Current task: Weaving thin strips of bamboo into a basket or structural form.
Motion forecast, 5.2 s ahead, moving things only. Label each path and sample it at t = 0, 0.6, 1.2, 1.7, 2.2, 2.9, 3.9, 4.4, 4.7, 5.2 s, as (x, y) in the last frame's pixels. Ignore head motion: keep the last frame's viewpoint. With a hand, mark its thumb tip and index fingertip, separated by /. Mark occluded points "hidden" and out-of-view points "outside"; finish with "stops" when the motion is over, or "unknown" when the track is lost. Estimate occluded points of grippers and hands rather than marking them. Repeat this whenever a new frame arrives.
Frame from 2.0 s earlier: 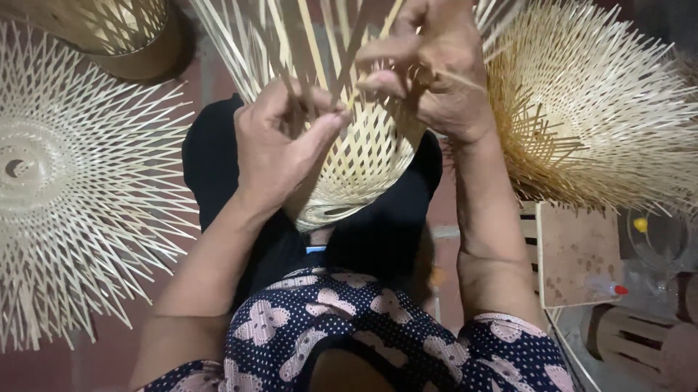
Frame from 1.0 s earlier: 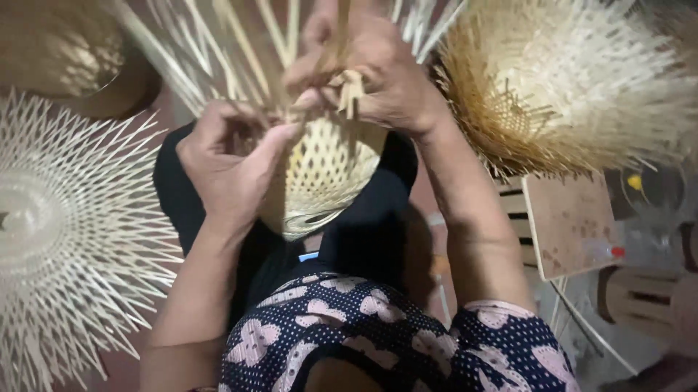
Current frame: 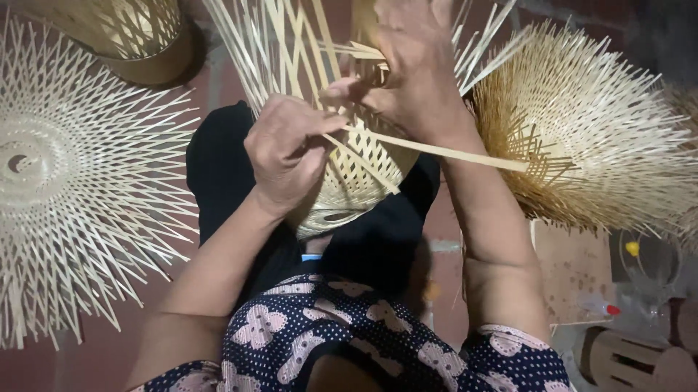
left hand: (329, 130)/(340, 119) (354, 130)/(350, 125) (339, 114)/(319, 108) (283, 80)/(267, 36) (330, 93)/(322, 66) (356, 121)/(342, 81) (343, 125)/(353, 131) (360, 130)/(356, 131) (353, 130)/(353, 127) (351, 117)/(330, 110)
right hand: (327, 94)/(354, 51) (322, 96)/(338, 65) (347, 110)/(350, 91) (363, 68)/(380, 64) (432, 60)/(427, 62) (394, 64)/(394, 70) (350, 100)/(374, 57) (361, 73)/(384, 50) (358, 100)/(373, 72) (366, 104)/(361, 75)

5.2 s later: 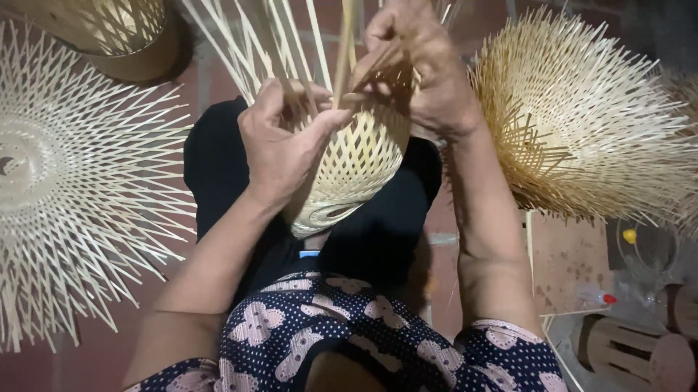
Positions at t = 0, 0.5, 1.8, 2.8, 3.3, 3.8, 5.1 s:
partly woven bamboo basket with long loose strips: (344, 125) (346, 123) (365, 95) (381, 84) (382, 86) (375, 87) (375, 91)
left hand: (343, 109)/(322, 103) (333, 119)/(332, 112) (355, 59)/(370, 58) (420, 117)/(416, 104) (407, 101)/(396, 89) (400, 83)/(394, 9) (400, 117)/(386, 109)
right hand: (358, 96)/(353, 66) (346, 53)/(366, 31) (419, 27)/(412, 24) (436, 63)/(457, 25) (427, 95)/(442, 72) (444, 60)/(447, 71) (434, 99)/(442, 76)

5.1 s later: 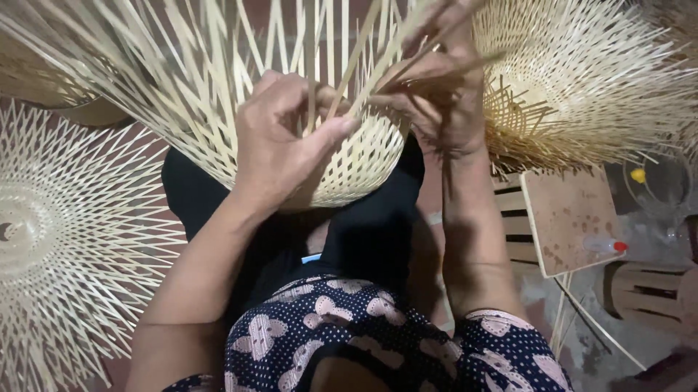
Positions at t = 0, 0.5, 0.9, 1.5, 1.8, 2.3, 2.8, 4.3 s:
partly woven bamboo basket with long loose strips: (316, 100) (318, 99) (281, 107) (303, 105) (302, 106) (299, 106) (303, 108) (306, 105)
left hand: (350, 121)/(334, 115) (351, 128)/(347, 122) (353, 128)/(348, 126) (339, 124)/(336, 127) (348, 139)/(344, 133) (337, 109)/(322, 90) (306, 101)/(269, 42) (322, 102)/(302, 98)
right hand: (373, 99)/(380, 74) (372, 70)/(381, 53) (346, 90)/(351, 69) (355, 75)/(367, 51) (362, 107)/(356, 71) (368, 101)/(365, 91) (358, 53)/(365, 52) (345, 88)/(345, 74)

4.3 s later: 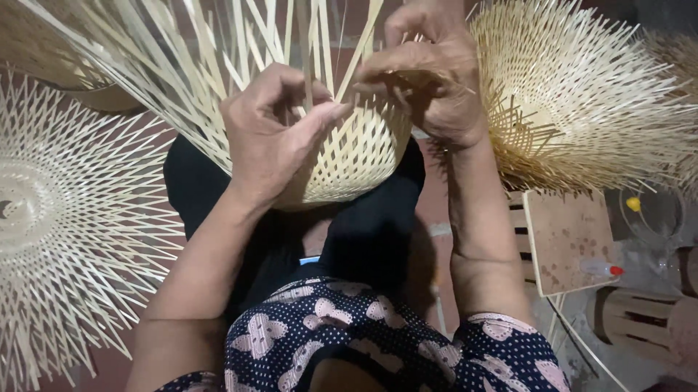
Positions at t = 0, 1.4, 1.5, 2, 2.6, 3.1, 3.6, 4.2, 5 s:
partly woven bamboo basket with long loose strips: (325, 103) (321, 107) (327, 107) (331, 109) (324, 106) (319, 105) (316, 103) (320, 108) (315, 121)
left hand: (341, 101)/(322, 97) (302, 107)/(301, 84) (300, 110)/(293, 102) (338, 121)/(327, 120) (302, 123)/(322, 116) (334, 111)/(321, 110) (339, 134)/(327, 119) (326, 109)/(310, 105) (293, 149)/(282, 119)
right hand: (364, 89)/(366, 75) (360, 45)/(365, 50) (372, 40)/(372, 41) (370, 59)/(364, 3) (353, 79)/(353, 57) (365, 105)/(361, 89) (339, 64)/(353, 58) (358, 92)/(355, 85) (270, 77)/(258, 16)

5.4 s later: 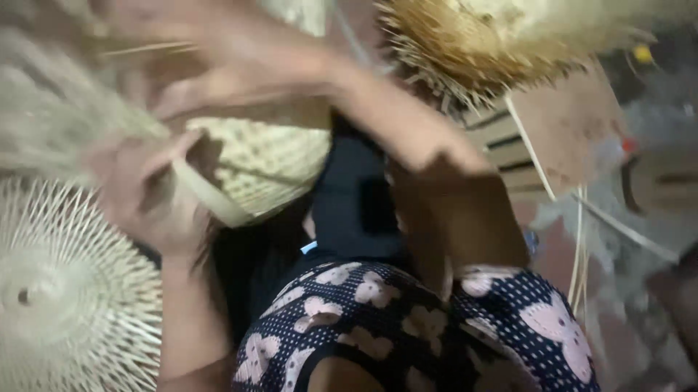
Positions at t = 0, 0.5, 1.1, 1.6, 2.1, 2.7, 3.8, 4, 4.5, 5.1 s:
partly woven bamboo basket with long loose strips: (224, 125) (200, 126) (175, 131) (176, 121) (178, 125) (203, 129) (197, 131) stops
left hand: (212, 148)/(187, 137) (213, 145)/(188, 143) (187, 125)/(164, 131) (171, 145)/(165, 145) (136, 122)/(56, 82) (212, 148)/(183, 150) (202, 146)/(186, 147) (202, 149)/(186, 149) (200, 158)/(193, 155) (192, 145)/(179, 146)
right hand: (173, 111)/(123, 47) (185, 119)/(189, 80) (177, 115)/(196, 97) (160, 58)/(176, 44) (191, 47)/(175, 32) (199, 75)/(185, 36) (193, 64)/(204, 36) (174, 98)/(178, 62) (190, 112)/(191, 72) (159, 78)/(156, 35)

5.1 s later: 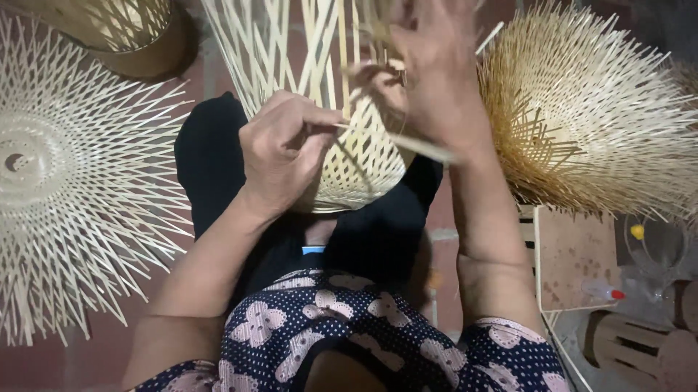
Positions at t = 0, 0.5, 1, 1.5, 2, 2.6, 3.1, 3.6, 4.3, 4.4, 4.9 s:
partly woven bamboo basket with long loose strips: (347, 111) (346, 117) (352, 109) (353, 117) (346, 118) (345, 113) (341, 114) (342, 112) (341, 115) (340, 112) (361, 110)
left hand: (336, 121)/(333, 117) (331, 122)/(299, 70) (350, 114)/(349, 96) (358, 141)/(353, 130) (349, 124)/(341, 121) (331, 130)/(343, 129) (344, 120)/(324, 115) (336, 122)/(326, 113) (313, 106)/(305, 87) (285, 83)/(247, 26) (364, 104)/(362, 84)
right hand: (347, 59)/(374, 30) (342, 84)/(356, 72) (401, 61)/(408, 28) (344, 95)/(356, 67) (391, 103)/(381, 80) (351, 89)/(362, 59) (359, 110)/(361, 86) (350, 77)/(363, 34) (350, 75)/(368, 53) (361, 65)/(379, 45) (477, 50)/(482, 43)

